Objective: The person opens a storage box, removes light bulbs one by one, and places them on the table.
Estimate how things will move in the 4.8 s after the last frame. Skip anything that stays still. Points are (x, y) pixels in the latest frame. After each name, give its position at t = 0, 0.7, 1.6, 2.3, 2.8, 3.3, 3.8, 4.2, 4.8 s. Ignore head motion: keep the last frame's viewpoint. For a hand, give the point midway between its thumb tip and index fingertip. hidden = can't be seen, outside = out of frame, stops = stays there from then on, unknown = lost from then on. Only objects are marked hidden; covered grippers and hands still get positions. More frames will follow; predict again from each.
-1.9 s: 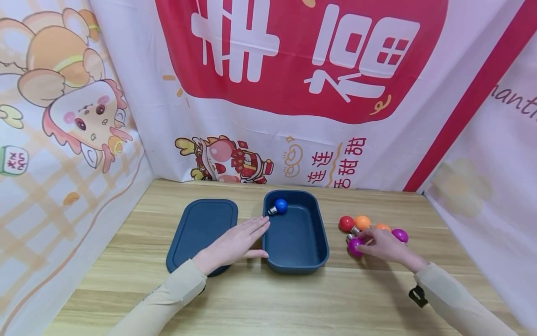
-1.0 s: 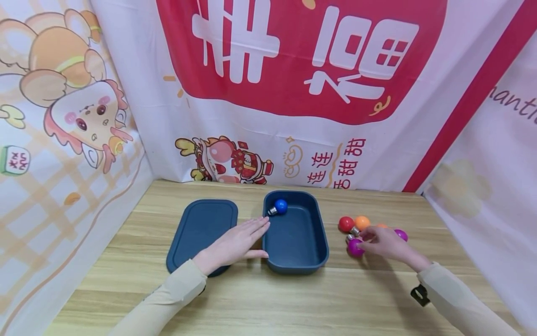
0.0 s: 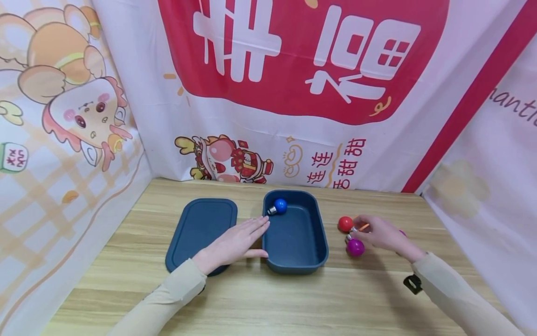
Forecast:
blue light bulb: (279, 206) (279, 206) (279, 206) (278, 206) (278, 205) (277, 206) (276, 215) stops
right hand: (346, 230) (320, 213) (296, 204) (283, 201) (279, 200) (277, 202) (278, 210) (274, 212) (276, 214)

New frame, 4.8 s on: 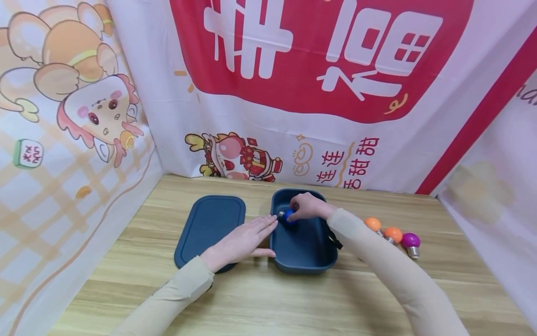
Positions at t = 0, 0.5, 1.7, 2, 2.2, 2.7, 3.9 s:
blue light bulb: (287, 216) (299, 219) (319, 224) (335, 225) (345, 224) (375, 231) (388, 256)
right hand: (284, 214) (294, 218) (314, 224) (329, 224) (340, 223) (370, 231) (382, 256)

